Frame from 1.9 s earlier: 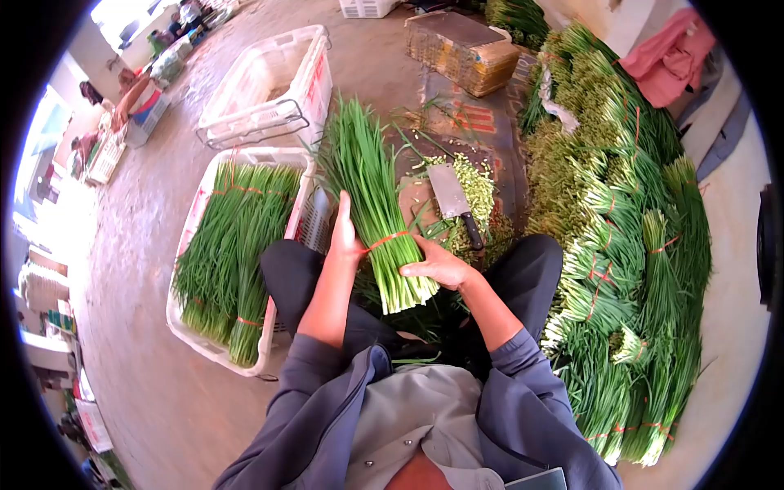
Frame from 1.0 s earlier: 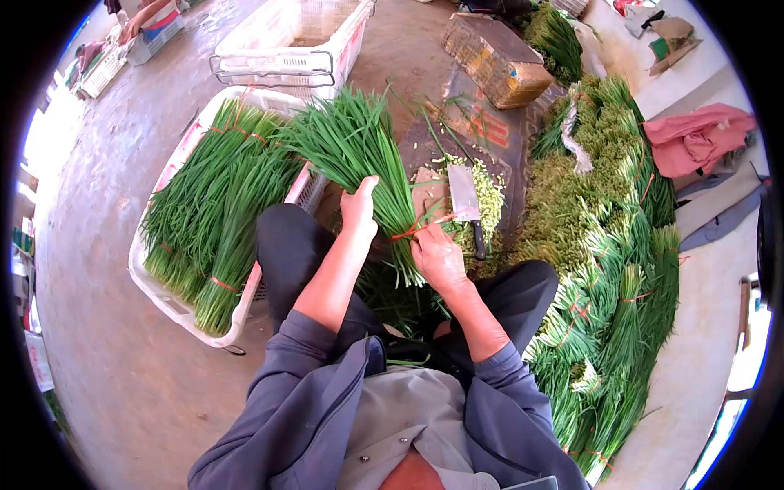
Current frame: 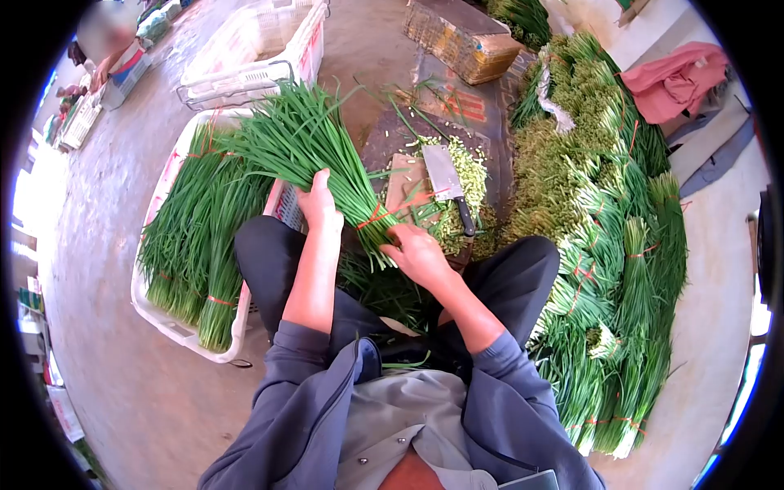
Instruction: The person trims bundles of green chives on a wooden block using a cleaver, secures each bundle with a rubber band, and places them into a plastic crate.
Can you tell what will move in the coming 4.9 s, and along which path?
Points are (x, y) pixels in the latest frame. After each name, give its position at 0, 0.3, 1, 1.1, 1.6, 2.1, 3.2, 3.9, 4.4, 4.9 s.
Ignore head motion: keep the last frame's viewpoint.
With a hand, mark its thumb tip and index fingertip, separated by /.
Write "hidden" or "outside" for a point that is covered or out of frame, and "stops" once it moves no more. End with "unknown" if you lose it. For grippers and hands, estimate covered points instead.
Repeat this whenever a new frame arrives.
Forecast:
green chive bundle with red tie: (333, 175) (336, 185) (367, 191) (368, 191) (368, 190) (367, 191) (364, 194) (359, 189) (338, 122) (379, 163)
left hand: (324, 169)/(311, 161) (332, 178)/(321, 172) (335, 171)/(348, 181) (333, 172)/(348, 179) (373, 198)/(354, 178) (370, 189)/(358, 184) (387, 202)/(335, 192) (371, 191)/(327, 187) (358, 141)/(329, 119) (380, 200)/(380, 171)
right hand: (387, 250)/(393, 241) (381, 249)/(389, 253) (375, 217)/(382, 213) (383, 213)/(389, 211) (421, 171)/(424, 173) (390, 235)/(392, 228) (404, 254)/(408, 252) (401, 331)/(408, 334) (388, 295)/(385, 287) (438, 183)/(436, 174)

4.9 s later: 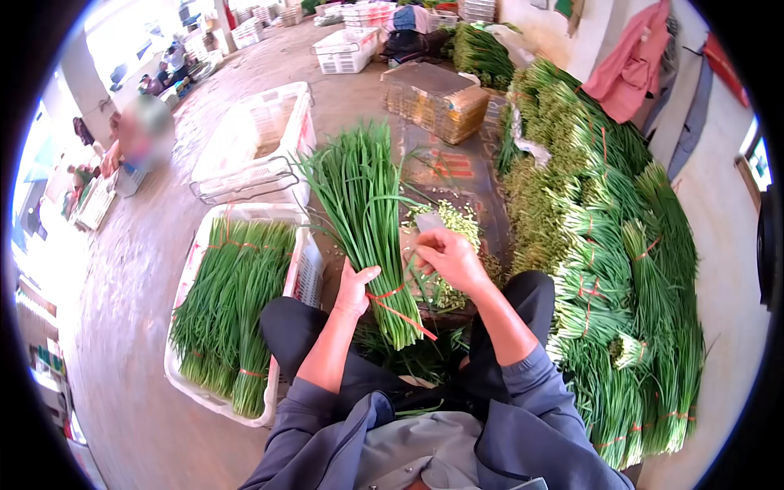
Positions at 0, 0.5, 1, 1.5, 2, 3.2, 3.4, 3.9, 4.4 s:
green chive bundle with red tie: (371, 239) (394, 244) (400, 256) (392, 252) (398, 252) (374, 257) (377, 257) (368, 253) (391, 260)
left hand: (377, 270)/(374, 246) (395, 283)/(387, 249) (387, 259)/(395, 248) (389, 264)/(386, 253) (400, 270)/(395, 257) (351, 246)/(375, 240) (356, 248)/(378, 243) (342, 247)/(365, 234) (384, 262)/(381, 253)
right hand: (421, 246)/(419, 239) (471, 195)/(475, 184) (397, 279)/(417, 254) (410, 288)/(424, 265) (421, 223)/(421, 220) (409, 287)/(410, 281) (422, 246)/(413, 246) (441, 266)/(458, 251) (386, 278)/(399, 255)

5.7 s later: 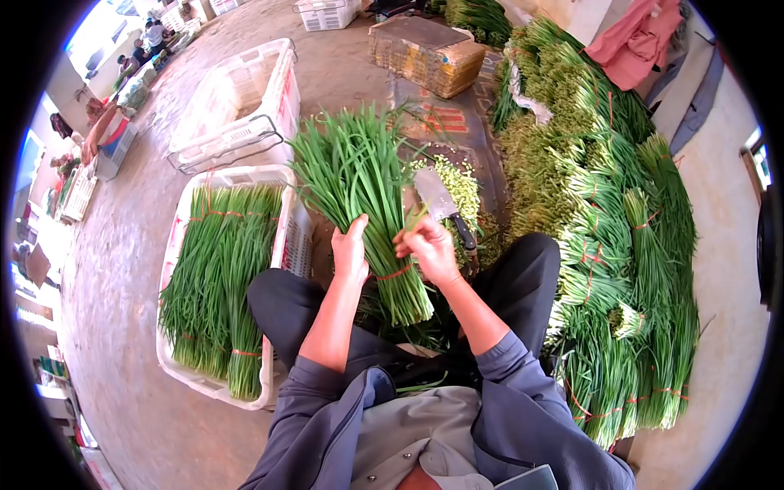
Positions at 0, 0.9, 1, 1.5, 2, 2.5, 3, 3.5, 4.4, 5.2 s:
green chive bundle with red tie: (374, 220) (398, 211) (398, 211) (405, 217) (406, 217) (409, 216) (411, 216) (412, 217) (415, 215) (376, 213)
left hand: (364, 216)/(359, 209) (387, 231)/(383, 218) (389, 232)/(385, 219) (394, 237)/(392, 222) (398, 239)/(396, 226) (403, 241)/(401, 228) (401, 241)/(399, 228) (399, 243)/(396, 231) (402, 245)/(399, 231) (360, 216)/(358, 209)
right hand: (407, 235)/(406, 235) (420, 149)/(418, 138) (419, 156)/(417, 142) (457, 122)/(457, 119) (446, 140)/(451, 130) (467, 118)/(458, 119) (477, 124)/(482, 142) (479, 144)/(475, 151) (455, 97)/(449, 102) (564, 225)/(554, 215)

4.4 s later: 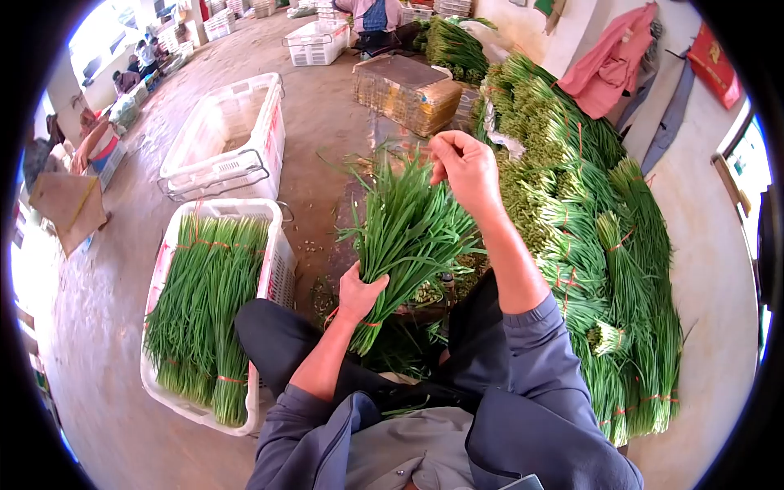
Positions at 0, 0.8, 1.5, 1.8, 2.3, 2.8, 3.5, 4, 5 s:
green chive bundle with red tie: (394, 249) (358, 247) (371, 250) (360, 250) (351, 250) (337, 249) (334, 250) (357, 248) (357, 254)
left hand: (383, 277)/(380, 264) (343, 249)/(341, 243) (347, 253)/(344, 243) (340, 253)/(339, 245) (331, 251)/(330, 245) (307, 245)/(313, 237) (309, 245)/(312, 237) (325, 244)/(343, 235) (355, 257)/(349, 244)
right hand: (431, 140)/(426, 144) (526, 247)/(516, 239) (397, 236)/(400, 243) (394, 245)/(413, 236) (377, 283)/(383, 277) (423, 254)/(422, 259) (368, 288)/(373, 290) (373, 258)/(369, 254) (366, 279)/(385, 252)

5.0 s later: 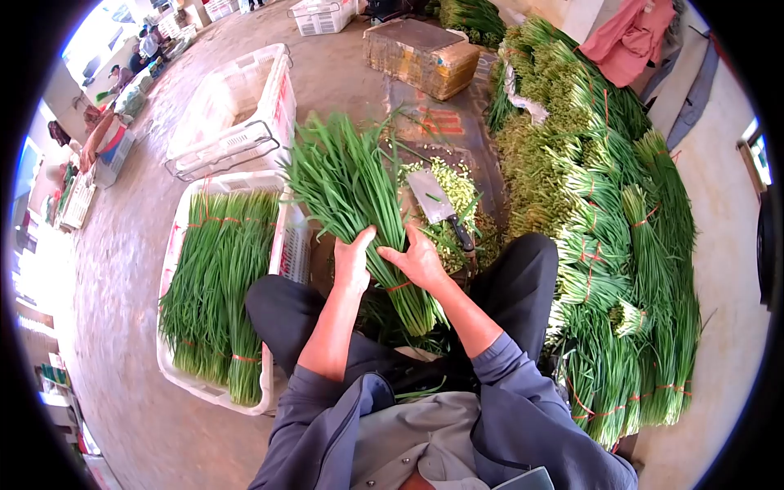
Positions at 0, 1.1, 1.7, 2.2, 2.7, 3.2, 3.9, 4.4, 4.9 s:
green chive bundle with red tie: (371, 224) (368, 226) (366, 222) (360, 222) (355, 222) (345, 221) (349, 222) (345, 227) (387, 218)
left hand: (369, 227)/(363, 214) (348, 220)/(366, 214) (339, 214)/(354, 205) (332, 213)/(348, 203) (334, 213)/(349, 204) (325, 214)/(338, 205) (334, 216)/(346, 208) (324, 216)/(346, 204) (363, 216)/(365, 213)
right hand: (381, 251)/(402, 222) (407, 217)/(408, 228) (461, 215)/(455, 218) (404, 233)/(403, 228) (402, 252)/(405, 247) (394, 288)/(398, 283) (399, 232)/(398, 234) (427, 239)/(437, 216) (397, 224)/(404, 215)

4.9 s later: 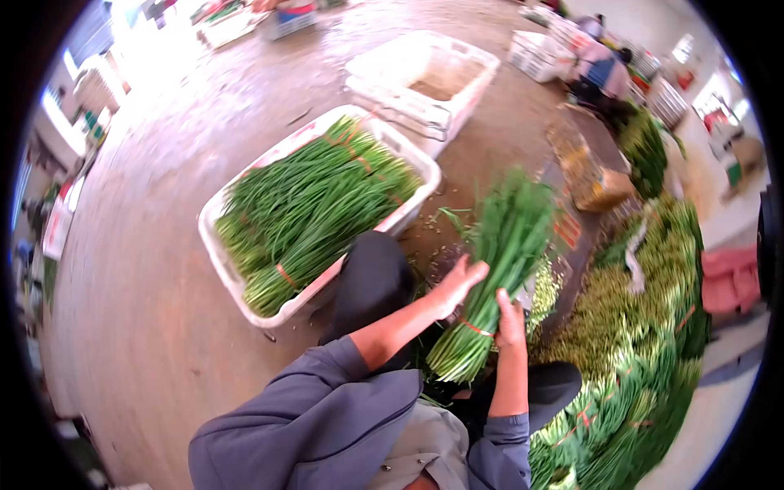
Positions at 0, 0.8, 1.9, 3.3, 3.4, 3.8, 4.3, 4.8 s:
green chive bundle with red tie: (495, 279) (287, 216) (320, 210) stops
green chive bundle with red tie: hidden hidden hidden outside outside (608, 389) (489, 264) (472, 268)
steel cleaver with black handle: (528, 292) (528, 292) (528, 292) (528, 292) (528, 292) (528, 292) (529, 296) (562, 302)
left hand: (484, 266)/(480, 259) (264, 256)/(256, 213) (306, 266)/(313, 246) (399, 249)/(385, 204) (464, 281)/(466, 235) (571, 380)/(624, 371) (504, 278)/(527, 239) (491, 305)/(521, 256)
right hand: (499, 291)/(502, 284) (340, 265)/(348, 233) (484, 370)/(475, 372) outside outside (622, 402)/(610, 376) (519, 328)/(532, 325) (546, 342)/(556, 339)

